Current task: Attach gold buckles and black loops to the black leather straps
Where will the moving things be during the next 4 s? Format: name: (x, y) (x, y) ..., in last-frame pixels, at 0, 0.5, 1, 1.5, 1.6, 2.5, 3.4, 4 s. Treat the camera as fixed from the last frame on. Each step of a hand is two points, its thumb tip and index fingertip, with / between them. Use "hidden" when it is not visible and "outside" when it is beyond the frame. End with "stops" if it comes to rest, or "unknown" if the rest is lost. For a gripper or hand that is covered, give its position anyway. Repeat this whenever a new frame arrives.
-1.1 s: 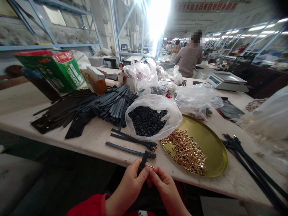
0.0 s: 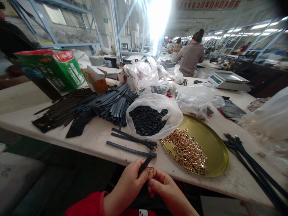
black leather strap: (144, 166) (145, 168) (149, 167) (150, 168) (150, 168) (147, 155) (140, 145) (144, 155)
gold buckle: (151, 172) (151, 171) (150, 165) (148, 168) (148, 168) hidden hidden hidden
small black loop: hidden hidden hidden hidden hidden hidden (148, 142) (148, 155)
left hand: (149, 169)/(148, 173) (150, 173)/(151, 174) (150, 169)/(151, 177) (152, 171)/(149, 173) (153, 171)/(149, 174) (146, 160)/(148, 159) (141, 146)/(142, 149) (145, 158)/(148, 164)
right hand: (149, 178)/(149, 184) (150, 175)/(150, 171) (151, 166)/(151, 165) (154, 163)/(151, 172) (155, 162)/(152, 172) (152, 141)/(151, 149) (150, 143)/(150, 144) (151, 153)/(150, 152)

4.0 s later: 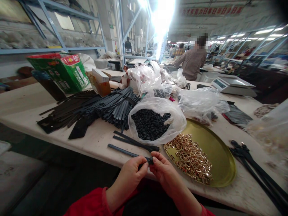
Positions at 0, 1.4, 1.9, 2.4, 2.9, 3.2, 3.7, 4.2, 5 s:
black leather strap: (146, 161) (146, 173) (148, 175) (147, 187) (150, 191) (150, 188) (150, 188) (150, 191) (148, 179)
gold buckle: hidden (148, 173) (153, 178) (159, 182) (161, 185) (162, 184) (162, 184) (162, 184) (157, 177)
small black loop: (150, 161) (150, 175) (152, 178) (149, 186) (151, 190) (150, 188) (150, 188) (152, 190) (148, 181)
left hand: (147, 164)/(150, 170) (150, 175)/(146, 175) (150, 180)/(148, 180) (149, 191)/(150, 188) (151, 195)/(153, 192) (150, 194)/(153, 191) (151, 193)/(153, 190) (152, 194)/(154, 193) (146, 186)/(147, 193)
right hand: (154, 159)/(152, 158) (151, 174)/(149, 178) (156, 177)/(157, 183) (152, 182)/(154, 185) (153, 184)/(154, 189) (153, 188)/(154, 189) (153, 188)/(153, 188) (157, 185)/(152, 189) (153, 177)/(147, 167)

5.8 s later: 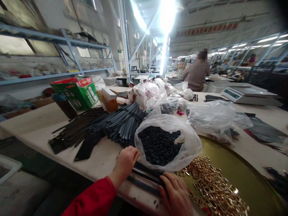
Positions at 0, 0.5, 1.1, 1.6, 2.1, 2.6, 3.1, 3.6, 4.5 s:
black leather strap: (151, 173) (142, 173) stops
black leather strap: hidden (139, 149) (153, 195) (146, 192) (156, 194) (158, 205) (157, 208) (158, 215) (164, 203)
small black loop: hidden hidden hidden (170, 154) (169, 186) (168, 200) (166, 203) (166, 206) (168, 201)
left hand: (139, 152)/(138, 154) (142, 167)/(143, 169) (147, 198)/(150, 205) (152, 190)/(156, 188) (158, 192)/(160, 204) (158, 208)/outside (157, 210)/outside outside (161, 208)/(164, 215)
right hand: (160, 185)/(160, 176) (160, 192)/(155, 185) (164, 166)/(161, 168) (170, 153)/(170, 155) (170, 190)/(166, 180) (171, 199)/(165, 195) (169, 202)/(165, 191) (165, 210)/(164, 209) (196, 175)/(195, 178)

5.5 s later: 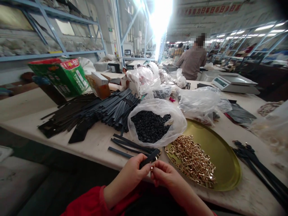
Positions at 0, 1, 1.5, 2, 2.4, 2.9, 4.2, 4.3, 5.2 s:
black leather strap: (147, 161) (145, 171) (145, 179) (146, 176) (148, 176) (150, 175) (148, 158) (146, 155) (144, 165)
gold buckle: (152, 169) (153, 166) (154, 173) (153, 173) (150, 175) (145, 178) hidden hidden hidden
left hand: (152, 164)/(151, 166) (144, 175)/(149, 179) (146, 184)/(150, 188) (146, 180)/(152, 186) (148, 180)/(146, 183) (149, 181)/(146, 186) (146, 162)/(148, 159) (144, 158)/(147, 161) (145, 166)/(147, 172)
right hand: (151, 168)/(150, 172) (154, 169)/(156, 175) (155, 171)/(157, 168) (155, 168)/(149, 167) (146, 178)/(145, 177) (149, 178)/(147, 182) (152, 146)/(151, 155) (155, 136)/(154, 139) (152, 159)/(155, 162)

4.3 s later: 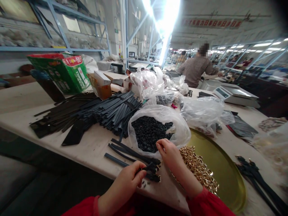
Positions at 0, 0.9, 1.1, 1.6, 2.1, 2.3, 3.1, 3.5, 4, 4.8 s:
black leather strap: (147, 169) (145, 182) (148, 183) (147, 188) (144, 200) (145, 202) outside outside outside (133, 153)
gold buckle: hidden hidden hidden (144, 187) (149, 199) (160, 193) hidden hidden outside hidden
small black loop: hidden (155, 176) (155, 182) (149, 189) (147, 201) (151, 201) outside outside hidden hidden
left hand: (146, 173)/(148, 176) (147, 184)/(148, 191) (150, 187)/(149, 195) (144, 191)/(147, 183) (146, 201)/(144, 199) (150, 211)/(152, 203) outside outside outside (117, 126)/(118, 125)
right hand: (157, 146)/(156, 149) (156, 176)/(158, 179) (156, 184)/(156, 179) (158, 188)/(150, 188) (153, 208)/(155, 205) (152, 193)/(160, 198) outside outside outside/(146, 215) (145, 172)/(145, 162)

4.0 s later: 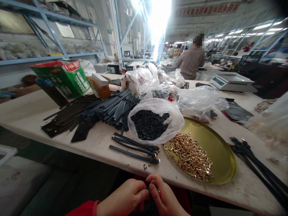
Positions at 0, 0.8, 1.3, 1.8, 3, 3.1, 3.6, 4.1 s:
black leather strap: (148, 187) (133, 143) stops
black leather strap: hidden hidden (129, 139) (139, 172) (143, 157) (143, 159) (142, 158) (139, 158)
small black loop: hidden hidden hidden hidden (152, 150) (151, 152) (151, 157) (149, 159)
left hand: (148, 193)/(148, 206) (117, 120)/(118, 119) (144, 158)/(145, 162) (136, 179)/(136, 181) (142, 157)/(140, 166) (142, 160)/(140, 169) (143, 163)/(145, 168) (142, 164)/(143, 170)
right hand: (150, 186)/(146, 186) (145, 156)/(144, 148) (142, 158)/(143, 167) (145, 166)/(148, 175) (152, 151)/(153, 149) (151, 152)/(154, 153) (152, 154)/(152, 156) (151, 157)/(151, 159)

